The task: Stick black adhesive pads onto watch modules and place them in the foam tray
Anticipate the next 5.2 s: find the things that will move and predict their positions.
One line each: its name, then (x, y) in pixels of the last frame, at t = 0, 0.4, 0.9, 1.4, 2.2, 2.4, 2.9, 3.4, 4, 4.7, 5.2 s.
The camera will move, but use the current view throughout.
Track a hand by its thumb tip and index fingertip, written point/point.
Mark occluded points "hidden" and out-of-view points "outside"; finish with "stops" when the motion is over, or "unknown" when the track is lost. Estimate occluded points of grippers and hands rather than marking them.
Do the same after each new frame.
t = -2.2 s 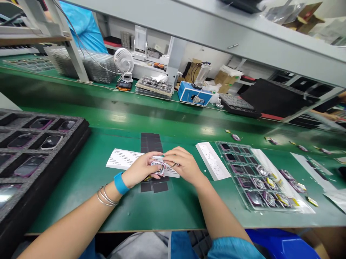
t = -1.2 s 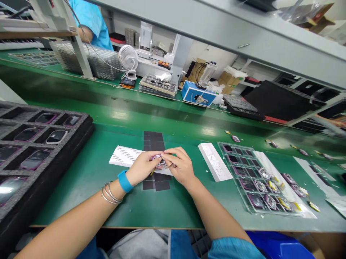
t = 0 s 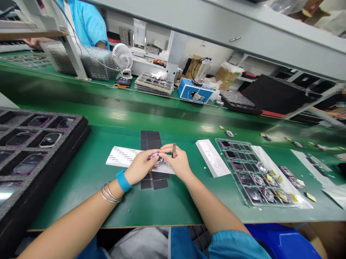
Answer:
purple watch module with yellow battery: (157, 158) (157, 160) (157, 159) (159, 169) (159, 171) (160, 170) (161, 170) (161, 170) (161, 169) (152, 149) (151, 150)
metal tweezers: (174, 151) (170, 150) (181, 147) (185, 146) (180, 147) (179, 147) (179, 146) (180, 146) (180, 146) (178, 152) (177, 153)
left hand: (162, 157)/(165, 151) (163, 157)/(165, 153) (161, 156)/(162, 152) (164, 166)/(164, 157) (165, 170)/(162, 157) (165, 171)/(163, 158) (167, 170)/(165, 158) (168, 171)/(167, 159) (168, 171)/(164, 157) (154, 149)/(154, 139) (153, 148)/(153, 139)
right hand: (160, 153)/(160, 153) (159, 155)/(159, 153) (172, 144)/(167, 142) (183, 139)/(177, 143) (170, 154)/(171, 151) (169, 154)/(170, 151) (169, 153)/(170, 151) (170, 154)/(170, 151) (170, 153)/(170, 149) (166, 150)/(168, 148) (164, 151)/(166, 149)

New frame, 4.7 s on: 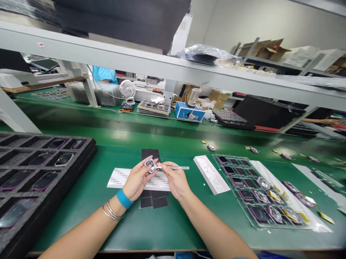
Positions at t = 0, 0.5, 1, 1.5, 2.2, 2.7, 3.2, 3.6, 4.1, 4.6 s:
purple watch module with yellow battery: (151, 165) (150, 166) (151, 165) (150, 165) (151, 166) (151, 166) (158, 170) (198, 162) (261, 181) (258, 182)
metal tweezers: (174, 168) (173, 168) (173, 168) (172, 168) (173, 168) (177, 166) (161, 169) (201, 159) (216, 153) (225, 150)
left hand: (153, 165)/(153, 156) (152, 165)/(152, 156) (151, 164)/(151, 156) (151, 164)/(152, 157) (152, 165)/(152, 157) (155, 166)/(152, 156) (159, 168)/(155, 158) (159, 170)/(157, 157) (153, 166)/(147, 155) (153, 165)/(148, 157)
right hand: (163, 165)/(165, 164) (161, 166)/(163, 165) (161, 166)/(163, 165) (161, 166)/(164, 165) (161, 166)/(163, 165) (167, 164)/(168, 163) (152, 180)/(156, 165) (190, 169)/(190, 157) (268, 190)/(256, 178) (227, 157)/(222, 155)

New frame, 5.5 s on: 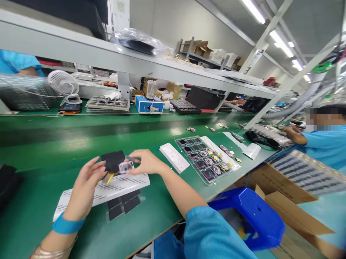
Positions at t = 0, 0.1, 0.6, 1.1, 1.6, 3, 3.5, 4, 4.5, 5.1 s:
purple watch module with yellow battery: (126, 167) (121, 182) (115, 188) (116, 191) (115, 191) (117, 185) (116, 186) (116, 184) stops
metal tweezers: (134, 160) (131, 173) (130, 170) hidden hidden hidden hidden hidden hidden hidden
left hand: (107, 165)/(101, 156) (119, 171)/(121, 164) (125, 178)/(128, 172) (124, 180)/(129, 181) (125, 180)/(129, 181) (125, 181)/(125, 177) (124, 184)/(128, 178) (124, 181)/(128, 175) (123, 178)/(127, 174) (120, 178)/(127, 176)
right hand: (128, 172)/(125, 162) (125, 190)/(119, 177) (122, 175)/(120, 175) (123, 176)/(118, 178) (123, 179)/(117, 181) (127, 175)/(116, 179) (127, 175)/(121, 177) (126, 175)/(120, 177) (124, 177)/(117, 178) (120, 176)/(119, 176)

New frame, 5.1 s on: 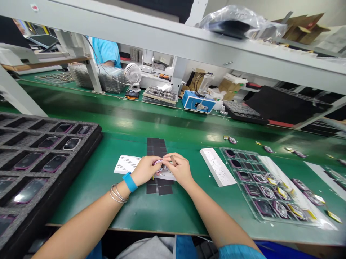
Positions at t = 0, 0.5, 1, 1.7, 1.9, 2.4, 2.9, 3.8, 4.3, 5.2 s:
purple watch module with yellow battery: (159, 165) (163, 164) (161, 165) (161, 161) (161, 160) (163, 162) (163, 171) stops
metal tweezers: hidden (178, 154) (176, 155) (189, 152) (191, 155) (186, 153) (183, 154) stops
left hand: (163, 163)/(167, 163) (167, 162)/(169, 159) (168, 162)/(169, 159) (163, 158)/(167, 153) (161, 154)/(167, 154) (164, 160)/(167, 158) (168, 173)/(168, 165) stops
right hand: (163, 161)/(162, 161) (167, 156)/(165, 157) (163, 159)/(165, 157) (180, 149)/(174, 150) (183, 147)/(176, 149) (179, 154)/(181, 155) (175, 161)/(175, 158) stops

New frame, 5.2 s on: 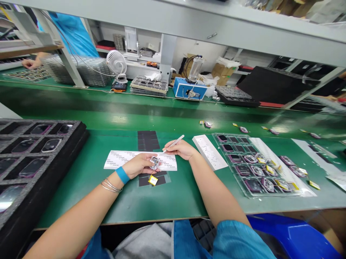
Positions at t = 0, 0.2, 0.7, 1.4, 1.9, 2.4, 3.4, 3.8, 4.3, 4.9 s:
purple watch module with yellow battery: (155, 163) (152, 161) (138, 146) (137, 145) (140, 146) (142, 146) (143, 151) stops
metal tweezers: (174, 143) (177, 141) (170, 146) (168, 148) (171, 145) (171, 145) (171, 143) (168, 144) stops
left hand: (158, 165)/(160, 156) (157, 162)/(160, 156) (148, 145)/(149, 137) (146, 144)/(148, 136) (151, 148)/(149, 136) (151, 148)/(154, 152) (150, 149)/(150, 137) (151, 150)/(153, 141) stops
right hand: (166, 150)/(166, 147) (169, 144)/(170, 141) (159, 147)/(162, 145) (157, 148)/(160, 146) (161, 145)/(164, 144) (161, 146)/(164, 143) (164, 144)/(165, 141) (160, 147)/(162, 143) stops

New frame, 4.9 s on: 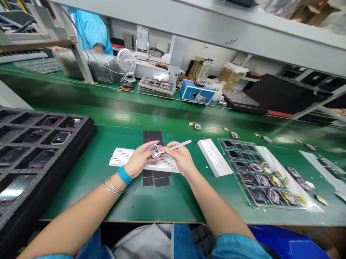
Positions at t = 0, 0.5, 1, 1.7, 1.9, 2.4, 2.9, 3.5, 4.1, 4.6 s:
purple watch module with yellow battery: (155, 151) (156, 152) (170, 155) (276, 138) (279, 150) (253, 152) (251, 153) (249, 155) stops
purple watch module with yellow battery: (234, 135) (234, 135) (234, 135) (234, 135) (234, 135) (234, 135) (209, 124) (167, 132) (156, 158) (157, 159)
metal tweezers: (176, 147) (175, 147) (164, 152) (263, 134) (251, 131) (227, 125) (209, 120) (174, 127) (169, 154) hidden
left hand: (158, 150)/(159, 142) (161, 154)/(161, 143) (163, 153)/(162, 142) (162, 151)/(160, 142) (158, 148)/(156, 140) (154, 145)/(151, 138) (152, 144)/(150, 138) (146, 138)/(140, 130) (162, 153)/(163, 148) (163, 155)/(164, 154)
right hand: (166, 149)/(169, 146) (166, 151)/(167, 145) (155, 161)/(159, 149) (246, 142)/(252, 135) (265, 152)/(264, 143) (250, 157)/(243, 154) (206, 126)/(206, 126) (169, 137)/(168, 130) (163, 152)/(161, 152) (163, 155)/(159, 150)

